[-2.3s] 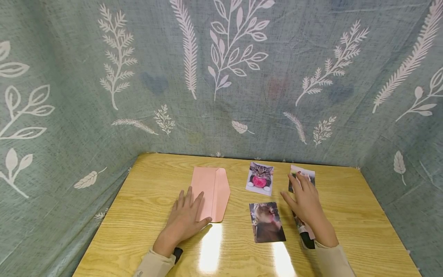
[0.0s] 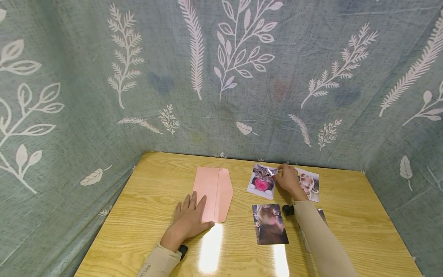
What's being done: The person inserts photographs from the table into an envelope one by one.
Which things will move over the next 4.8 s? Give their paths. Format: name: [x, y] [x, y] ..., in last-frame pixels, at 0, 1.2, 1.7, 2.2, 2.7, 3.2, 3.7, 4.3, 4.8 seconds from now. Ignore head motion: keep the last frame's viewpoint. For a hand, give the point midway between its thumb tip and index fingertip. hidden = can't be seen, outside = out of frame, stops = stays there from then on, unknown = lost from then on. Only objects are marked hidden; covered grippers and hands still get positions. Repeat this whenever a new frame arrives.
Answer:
photo of a cat with a pink heart: [262, 181] [252, 181] [241, 181] [235, 184] [231, 187] [228, 189] [226, 191] [223, 192] [221, 192]
right hand: [272, 172] [264, 167] [252, 167] [246, 169] [241, 172] [236, 175] [233, 176] [227, 176] [223, 176]

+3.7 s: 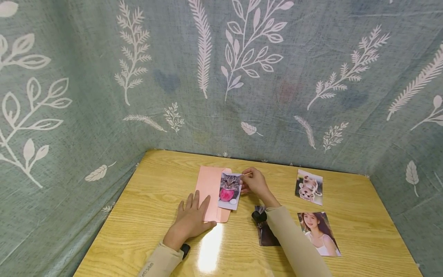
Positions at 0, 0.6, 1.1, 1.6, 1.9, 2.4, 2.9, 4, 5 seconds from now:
right hand: [236, 176] [230, 176] [227, 176] [225, 174] [229, 174] [228, 181] [228, 182] [222, 181] [218, 182]

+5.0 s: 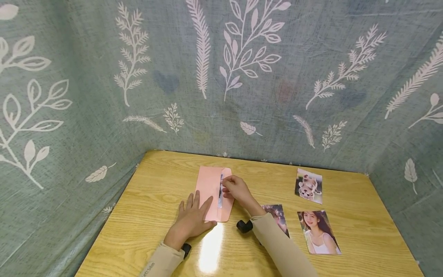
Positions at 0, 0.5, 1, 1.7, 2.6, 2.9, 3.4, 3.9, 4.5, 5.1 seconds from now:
right hand: [217, 181] [216, 182] [224, 181] [251, 184] [277, 204] [277, 207] [277, 210] [278, 207] [280, 202] [278, 197]

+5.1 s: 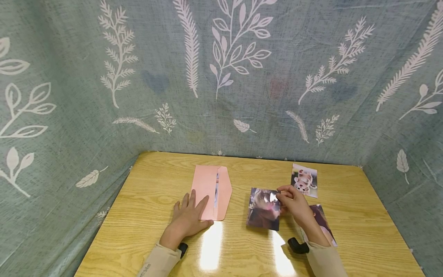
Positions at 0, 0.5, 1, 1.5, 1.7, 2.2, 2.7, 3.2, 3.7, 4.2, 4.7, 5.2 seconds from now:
dark glossy photo: [264, 209] [258, 200] [247, 191] [239, 187] [236, 187] [231, 187] [229, 189] [227, 189] [224, 190] [222, 190] stops
right hand: [273, 193] [268, 185] [257, 176] [248, 174] [245, 174] [240, 174] [236, 175] [232, 176] [227, 176] stops

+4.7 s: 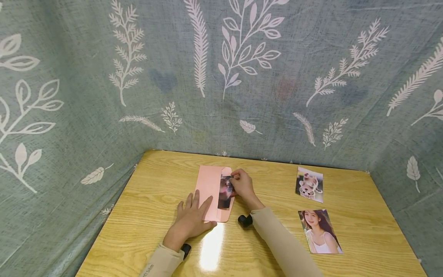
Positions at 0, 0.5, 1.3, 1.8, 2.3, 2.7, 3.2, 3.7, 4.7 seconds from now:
right hand: [225, 178] [229, 178] [231, 186] [227, 185] [224, 184] [222, 184] [220, 184] [220, 185] [230, 184]

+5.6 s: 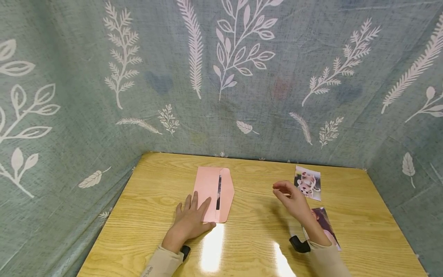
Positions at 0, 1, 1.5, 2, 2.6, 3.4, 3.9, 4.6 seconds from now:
photo of a woman in a white top: [324, 225] [317, 230] [317, 230] [316, 229] [318, 229] [306, 223] [293, 215] [279, 207]
right hand: [269, 189] [310, 205] [322, 213] [323, 217] [327, 216] [320, 210] [307, 202] [292, 193]

